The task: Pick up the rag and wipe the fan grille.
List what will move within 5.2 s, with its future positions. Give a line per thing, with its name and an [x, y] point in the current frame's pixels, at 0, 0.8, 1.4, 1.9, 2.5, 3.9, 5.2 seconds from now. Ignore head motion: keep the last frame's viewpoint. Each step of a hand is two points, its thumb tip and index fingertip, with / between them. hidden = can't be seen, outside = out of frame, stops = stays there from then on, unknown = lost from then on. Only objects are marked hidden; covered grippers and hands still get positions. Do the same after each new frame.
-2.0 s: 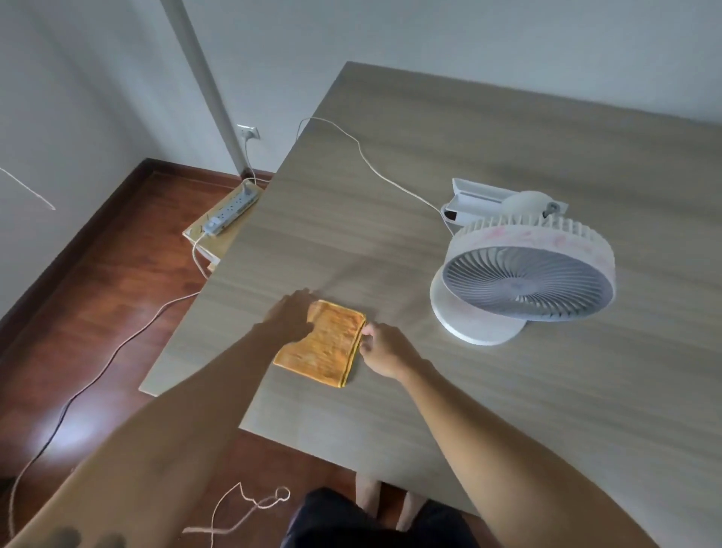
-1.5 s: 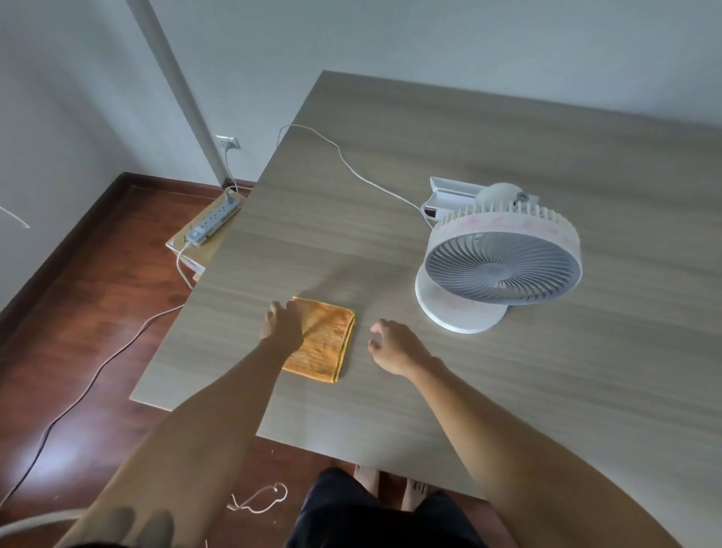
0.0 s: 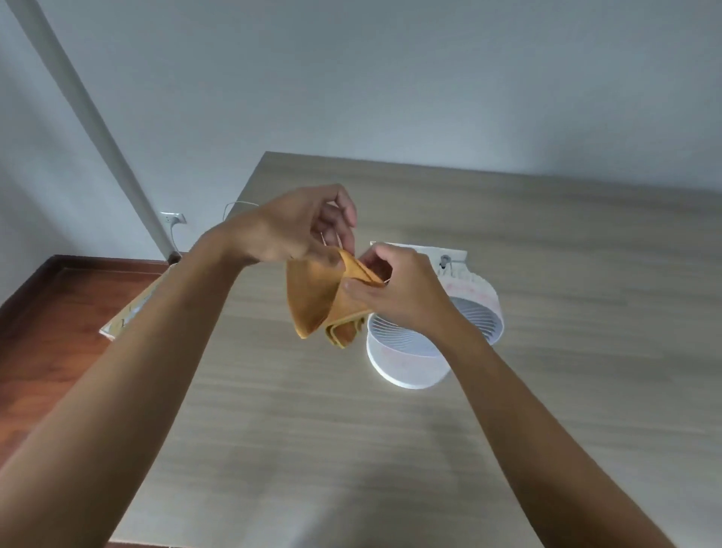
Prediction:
orange cloth rag: [329, 294] [559, 271] [472, 290] [497, 309] [501, 330] [432, 365] [447, 370]
white desk fan: [440, 316] [440, 316] [422, 313] [428, 312] [433, 312] [432, 316] [438, 316]
left hand: [336, 271]/[347, 234] [442, 321]/[432, 260] [435, 311]/[429, 273] [437, 311]/[428, 271] [433, 307]/[425, 274] [427, 317]/[424, 278] [434, 319]/[431, 278]
right hand: [345, 286]/[357, 279] [575, 274]/[592, 273] [464, 294]/[463, 277] [498, 309]/[496, 294] [500, 326]/[488, 316] [450, 345]/[439, 337] [469, 352]/[458, 341]

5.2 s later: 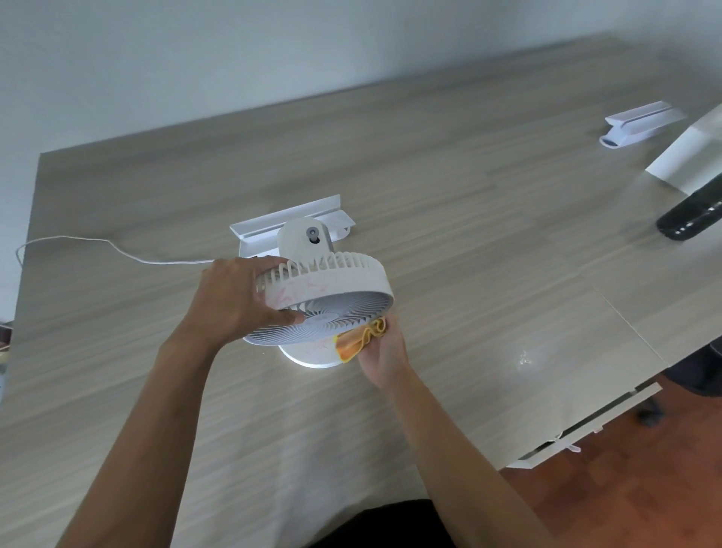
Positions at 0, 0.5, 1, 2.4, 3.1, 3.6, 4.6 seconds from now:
orange cloth rag: [359, 339] [354, 340] [346, 344] [397, 267] [345, 268] [340, 290] [272, 312]
white desk fan: [320, 298] [322, 297] [323, 299] [322, 295] [305, 298] stops
left hand: [309, 317]/[293, 262] [311, 316]/[294, 260] [306, 315]/[297, 264] [304, 309]/[294, 263] [306, 308]/[295, 274] [321, 296]/[297, 224] [242, 290]/[237, 275]
right hand: [372, 311]/[357, 305] [368, 317]/[351, 311] [363, 320]/[344, 313] [396, 277]/[374, 290] [298, 299]/[310, 261] [395, 299]/[391, 239] [352, 314]/[339, 257]

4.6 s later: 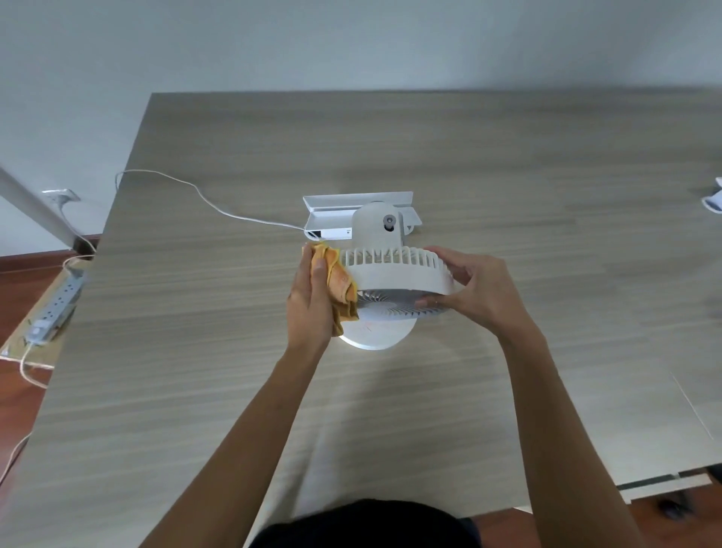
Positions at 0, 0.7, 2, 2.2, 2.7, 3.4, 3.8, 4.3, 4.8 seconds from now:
orange cloth rag: [337, 286] [368, 264] [347, 282] [327, 303] [326, 279] [319, 299] [326, 318] [338, 317] [314, 305]
white desk fan: [388, 282] [382, 276] [385, 282] [381, 283] [378, 282] [371, 282] [370, 276] [370, 267] [370, 278]
left hand: [319, 258]/[313, 243] [430, 278]/[391, 223] [379, 301]/[380, 266] [312, 283]/[334, 290] [338, 279]/[331, 249] [291, 280]/[317, 310] [291, 290]/[320, 301] [302, 288]/[329, 290] [280, 286]/[321, 307]
right hand: [416, 308]/[417, 250] [420, 296]/[425, 247] [420, 307]/[422, 250] [417, 301]/[418, 247] [410, 298]/[410, 242] [411, 297]/[407, 240] [423, 282]/[408, 234] [427, 265]/[407, 226] [430, 285]/[411, 238]

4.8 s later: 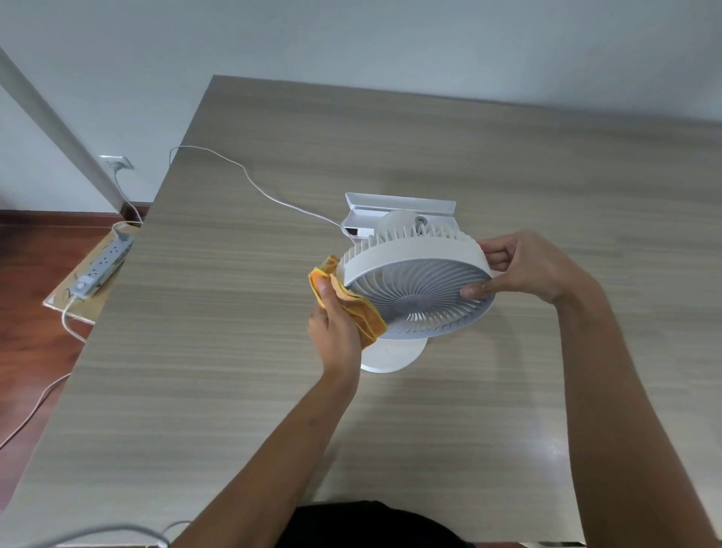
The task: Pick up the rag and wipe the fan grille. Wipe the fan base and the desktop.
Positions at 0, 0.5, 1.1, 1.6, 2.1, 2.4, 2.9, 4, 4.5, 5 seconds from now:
orange cloth rag: [350, 303] [365, 250] [370, 264] [363, 265] [410, 252] [371, 259] [348, 323] [390, 406] [398, 419] [390, 402]
white desk fan: [413, 286] [415, 287] [416, 286] [410, 287] [399, 290] [404, 288] [400, 289] [390, 288] stops
left hand: [320, 279]/[356, 306] [360, 239]/[361, 219] [356, 248]/[365, 245] [345, 248]/[357, 245] [462, 253]/[451, 232] [368, 237]/[370, 215] [314, 291]/[343, 299] [367, 373]/[391, 380] [403, 396]/[402, 393] [361, 382]/[392, 381]
right hand: [470, 301]/[456, 250] [467, 303]/[454, 251] [458, 306]/[452, 256] [454, 310]/[449, 261] [453, 308]/[458, 285] [444, 309]/[443, 258] [449, 312]/[448, 257] [417, 413]/[423, 391] [408, 424]/[411, 419] [384, 412]/[402, 387]

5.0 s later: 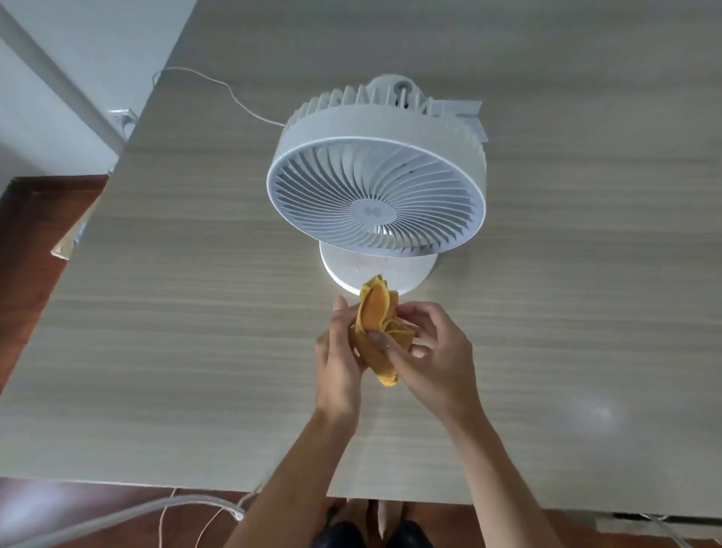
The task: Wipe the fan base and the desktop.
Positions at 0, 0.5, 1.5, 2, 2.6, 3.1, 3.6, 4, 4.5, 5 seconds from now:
orange cloth rag: [380, 329] [407, 312] [463, 288] [448, 244] [415, 236] [404, 274] [427, 217] [420, 239] [387, 262] [396, 280]
left hand: [339, 300]/[386, 306] [336, 290]/[337, 264] [364, 304]/[318, 248] [372, 298]/[337, 215] [379, 301]/[343, 223] [376, 302]/[342, 227] [379, 298]/[344, 228] [379, 301]/[343, 229] [379, 303]/[342, 228] [381, 298]/[365, 239]
right hand: [371, 340]/[398, 312] [408, 300]/[419, 292] [467, 268]/[473, 272] [448, 216]/[451, 216] [418, 234]/[421, 235] [414, 277]/[420, 297] [435, 206]/[443, 188] [422, 243]/[429, 240] [399, 266]/[398, 264] [417, 265]/[425, 256]

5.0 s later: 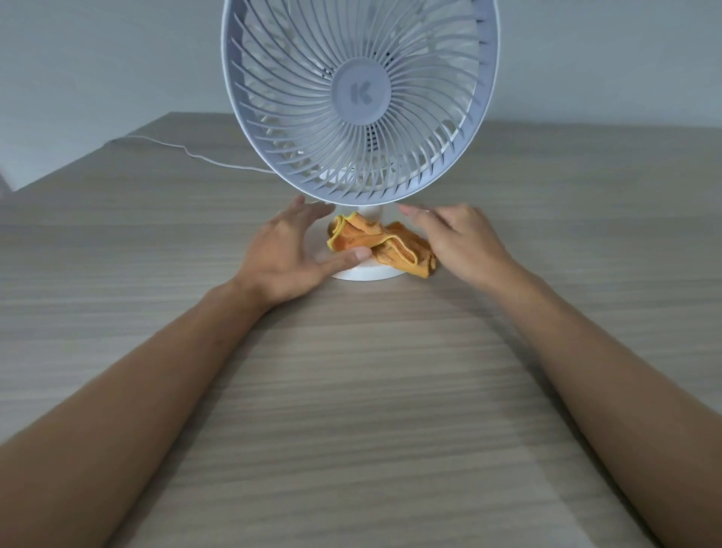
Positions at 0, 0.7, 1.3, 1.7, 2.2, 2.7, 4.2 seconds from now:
orange cloth rag: [381, 242] [330, 249] [334, 229] [350, 228] [375, 251] [364, 261] [396, 235]
left hand: [367, 252]/[337, 204] [297, 221]/[283, 195] [319, 210]/[318, 204] [343, 217]/[342, 209] [369, 241]/[358, 214] [296, 213]/[292, 204] [315, 239]/[301, 236]
right hand: [407, 206]/[411, 222] [422, 200]/[403, 225] [399, 277]/[403, 237] [396, 271]/[404, 238] [403, 269]/[410, 243] [423, 221]/[410, 210] [399, 235]/[398, 234]

